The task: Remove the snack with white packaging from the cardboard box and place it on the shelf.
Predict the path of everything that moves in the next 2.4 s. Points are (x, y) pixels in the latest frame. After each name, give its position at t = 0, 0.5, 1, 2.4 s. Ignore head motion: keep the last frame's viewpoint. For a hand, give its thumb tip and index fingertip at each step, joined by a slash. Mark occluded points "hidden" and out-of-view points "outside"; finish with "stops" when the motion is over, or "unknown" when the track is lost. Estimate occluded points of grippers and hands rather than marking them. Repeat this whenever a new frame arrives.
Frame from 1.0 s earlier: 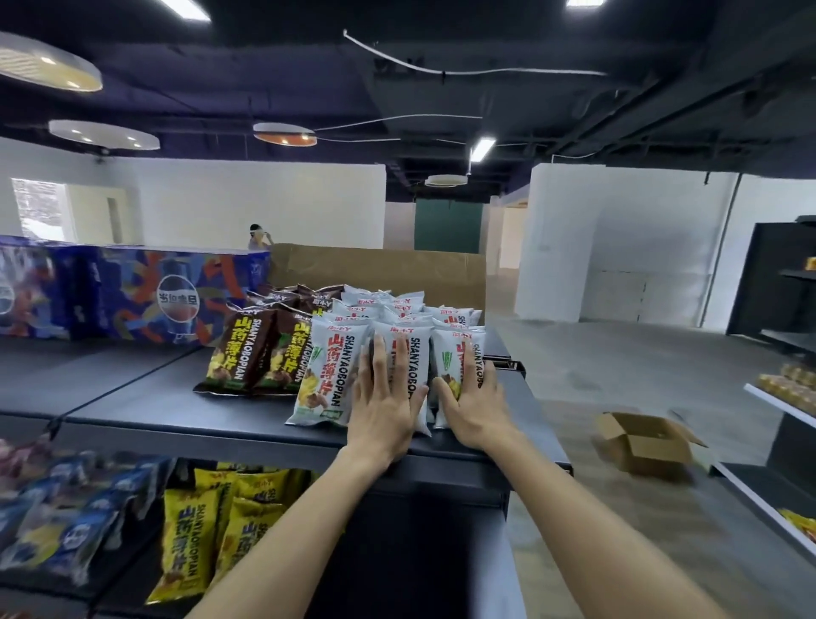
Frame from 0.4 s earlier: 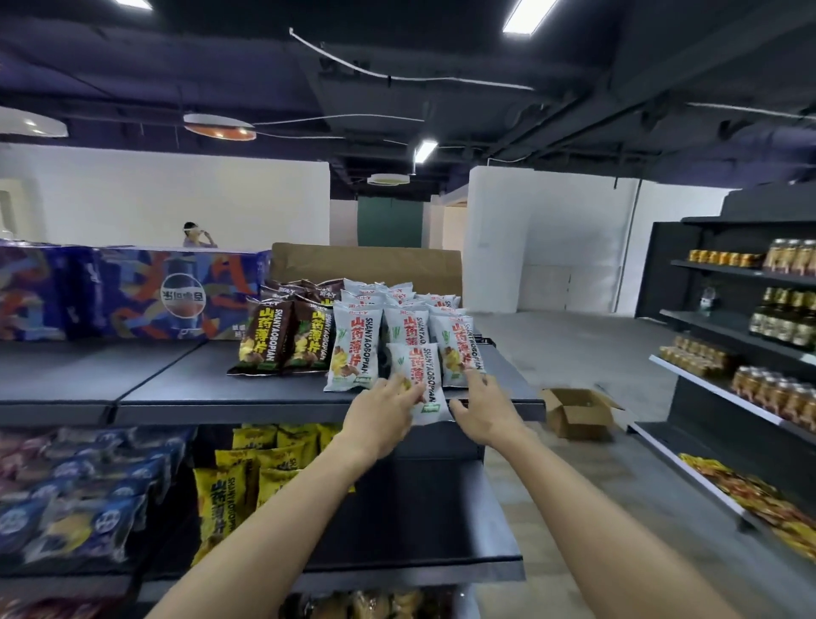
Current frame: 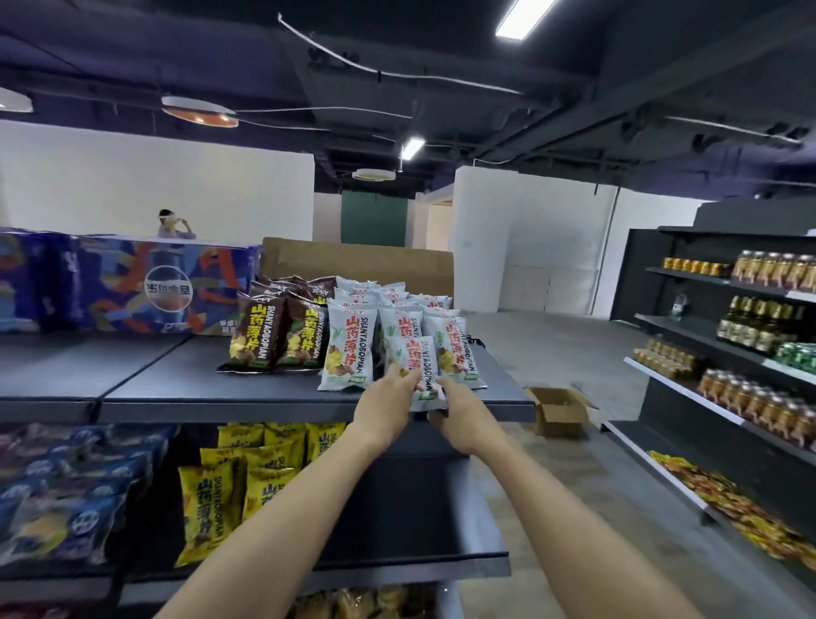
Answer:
white yam chip snack bag: (416, 371) (415, 372) (407, 349) (406, 340)
left hand: (399, 397)/(416, 374) (408, 407)/(410, 346) (396, 379)/(402, 331) (382, 386)/(391, 358)
right hand: (431, 413)/(435, 375) (424, 401)/(430, 351) (415, 383)/(411, 341) (413, 374)/(421, 345)

